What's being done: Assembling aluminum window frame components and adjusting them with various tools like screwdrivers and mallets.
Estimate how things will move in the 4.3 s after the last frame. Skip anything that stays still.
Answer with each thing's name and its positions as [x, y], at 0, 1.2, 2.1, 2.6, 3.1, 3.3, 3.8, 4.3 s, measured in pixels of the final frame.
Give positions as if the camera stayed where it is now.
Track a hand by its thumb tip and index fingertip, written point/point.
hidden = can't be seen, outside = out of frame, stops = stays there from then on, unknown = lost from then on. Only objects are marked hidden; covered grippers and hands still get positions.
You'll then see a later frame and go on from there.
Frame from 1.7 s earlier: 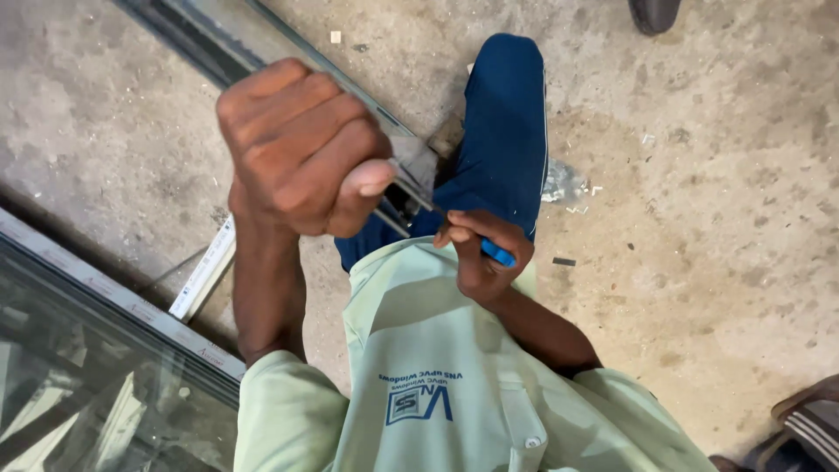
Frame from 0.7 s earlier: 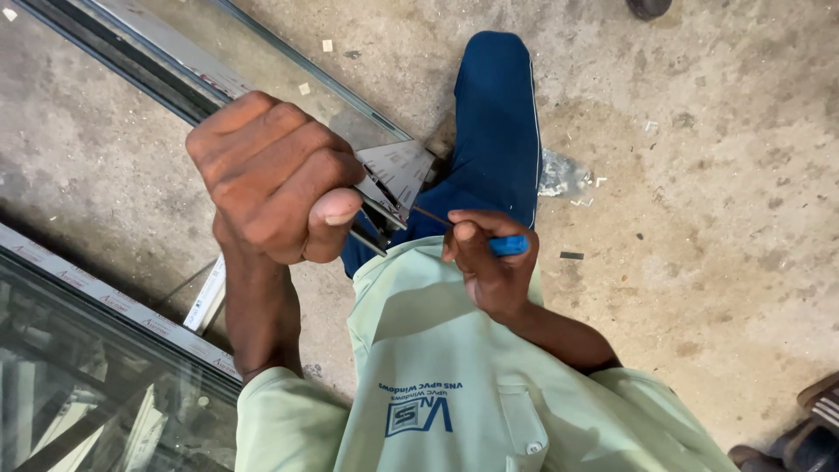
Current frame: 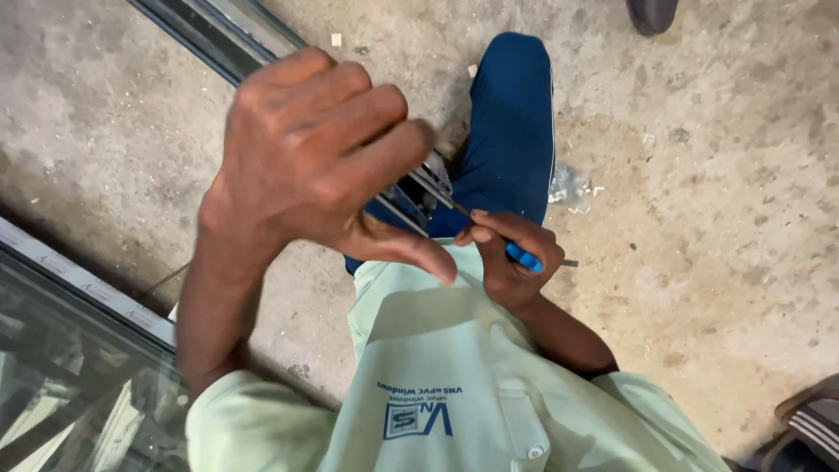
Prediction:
glazed aluminum window frame: [236, 46] [276, 74] [253, 10] [241, 12] [242, 10] [252, 1] stops
blue T-handle hex key: [503, 243] [506, 242] [505, 236] [504, 267] [494, 249] [498, 247] [498, 242] [493, 242]
left hand: [463, 286]/[371, 155] [467, 214]/[419, 156] [430, 224]/[371, 106] [439, 226]/[372, 101] [434, 242]/[359, 109] [438, 246]/[368, 112] [441, 240]/[367, 106] [423, 147]/[380, 90]
right hand: [477, 226]/[476, 214] [480, 224]/[481, 214] [478, 221]/[483, 207] [476, 254]/[488, 244] [471, 233]/[476, 220] [475, 230]/[482, 218] [470, 225]/[478, 213] [463, 224]/[470, 211]

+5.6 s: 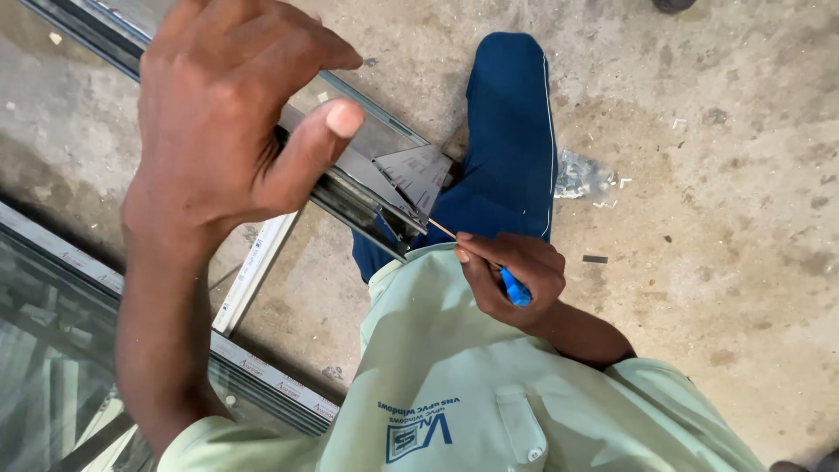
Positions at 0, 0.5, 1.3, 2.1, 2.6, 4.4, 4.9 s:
glazed aluminum window frame: [295, 138] [234, 118] [237, 121] [279, 149] [289, 140] [231, 106] hidden
blue T-handle hex key: [492, 264] [494, 267] [494, 267] [518, 269] [490, 262] [498, 258] [496, 267]
left hand: [326, 114]/[320, 81] [428, 276]/[415, 215] [411, 220]/[402, 210] [338, 233]/[276, 54] [301, 76]/[287, 65] [274, 79]/outside unknown
right hand: [466, 242]/[468, 230] [461, 244]/[464, 232] [463, 247]/[465, 232] [499, 255]/[505, 248] [468, 246]/[473, 239] [467, 237]/[467, 219] [468, 255]/[471, 245]

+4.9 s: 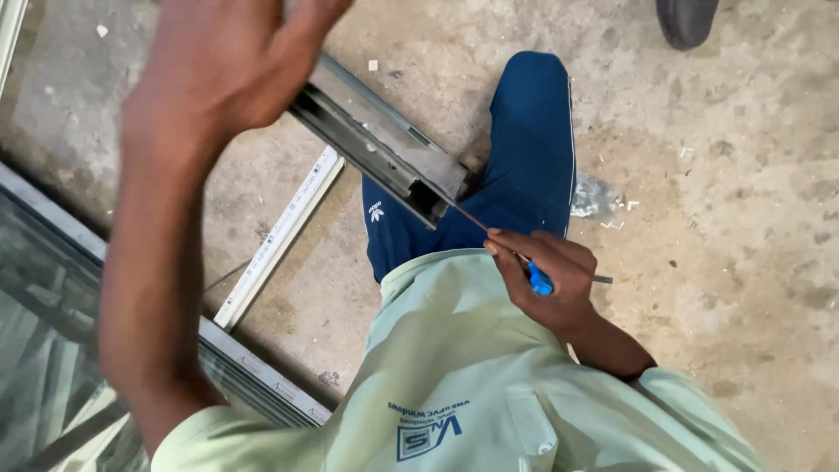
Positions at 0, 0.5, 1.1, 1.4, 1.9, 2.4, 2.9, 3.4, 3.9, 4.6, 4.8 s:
glazed aluminum window frame: hidden hidden [265, 66] [248, 61] [287, 42] [275, 47] [270, 71] [276, 82] [253, 92] [223, 84] [228, 76]
blue T-handle hex key: [518, 256] [544, 263] [573, 244] [598, 239] [535, 255] [510, 248] [415, 225] [479, 320] [666, 51] [421, 246] [432, 239]
right hand: [491, 244]/[495, 232] [524, 258]/[534, 252] [562, 243]/[573, 235] [593, 239]/[600, 228] [522, 254]/[531, 245] [501, 236]/[510, 241] [457, 254]/[392, 162] [443, 311]/[448, 277] [734, 33]/[709, 42] [409, 257]/[378, 222] [423, 243]/[391, 206]

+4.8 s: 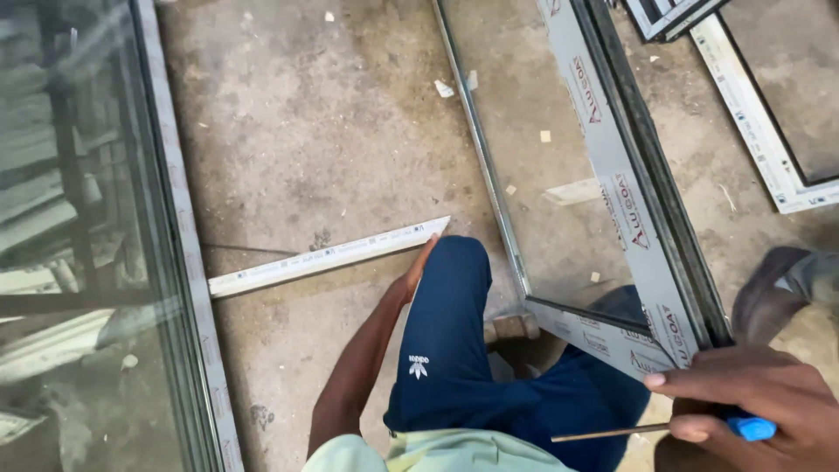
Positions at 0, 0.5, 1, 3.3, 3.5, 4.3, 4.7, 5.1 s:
glazed aluminum window frame: [590, 177] [600, 158] [578, 147] hidden [650, 251] [714, 192] [728, 233] [728, 233]
blue T-handle hex key: [695, 427] [690, 413] [667, 404] hidden hidden [770, 402] outside [607, 399]
red-faced mallet with black grip: hidden hidden hidden [422, 184] [430, 184] [445, 365] outside outside
left hand: [447, 249]/[460, 251] [379, 219]/[400, 221] [406, 257]/[392, 256] [408, 208]/[404, 203] [413, 215]/[407, 213] [421, 430]/[416, 322] outside/[546, 464] [676, 459]/outside
right hand: [668, 418]/[658, 368] [668, 410]/[661, 360] [641, 389]/[638, 347] unknown

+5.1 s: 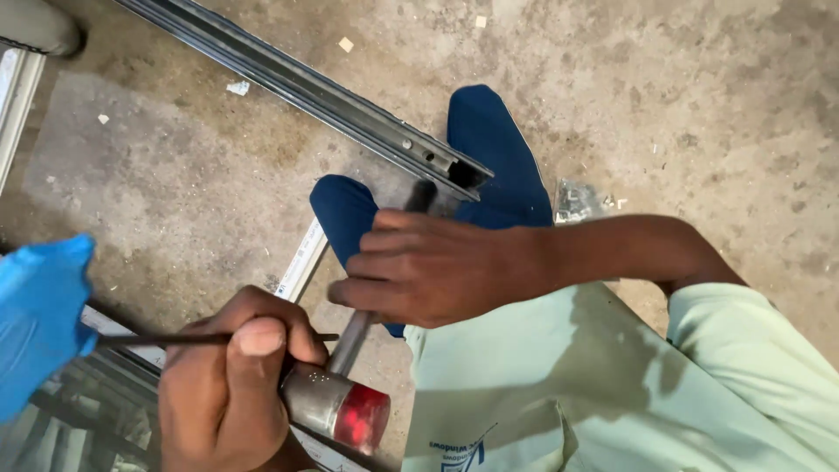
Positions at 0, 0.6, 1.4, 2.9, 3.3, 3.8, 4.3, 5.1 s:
glazed aluminum window frame: [321, 102] [321, 102] [296, 84] [313, 84] [298, 89] [352, 84] [336, 94] [279, 63]
blue T-handle hex key: [111, 341] [320, 139] [271, 123] [318, 111] [256, 132] hidden hidden [316, 108]
red-faced mallet with black grip: [351, 347] [594, 147] [507, 194] [504, 198] [467, 170] [476, 150] [474, 149] [554, 213]
left hand: [261, 311]/[299, 344] [350, 170]/[320, 139] [325, 128]/[308, 113] [360, 115]/[363, 119] [316, 148]/[318, 163] unknown
right hand: [377, 340]/[345, 305] [542, 166]/[537, 156] [479, 220]/[482, 195] [495, 226]/[490, 190] [486, 206]/[489, 193] [474, 190]/[458, 157] [471, 186]/[471, 176] [530, 220]/[526, 197]

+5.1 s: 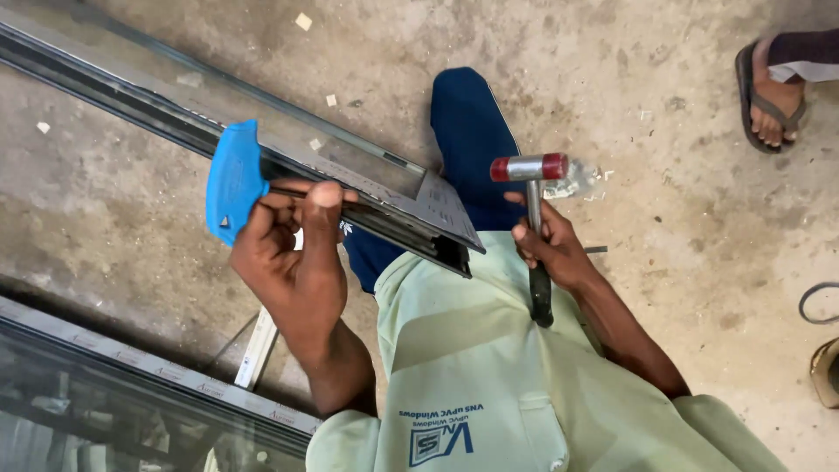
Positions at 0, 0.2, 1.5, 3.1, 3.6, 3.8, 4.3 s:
glazed aluminum window frame: [223, 125] [240, 124] [257, 112] [148, 130] [163, 142] [146, 136] [154, 133]
blue T-handle hex key: [273, 190] [279, 211] [274, 215] [326, 235] [341, 209] [336, 214] [318, 212]
red-faced mallet with black grip: [535, 220] [521, 218] [577, 139] outside outside outside outside
left hand: [327, 188]/[324, 209] [330, 201]/[329, 209] [340, 204]/[335, 209] [368, 218]/[351, 214] [374, 212]/[359, 201] [367, 211]/[355, 198] [370, 211]/[369, 207]
right hand: [511, 231]/[506, 203] [510, 246]/[507, 209] [581, 183]/[579, 120] [756, 3]/outside outside outside [552, 59]/[501, 25]

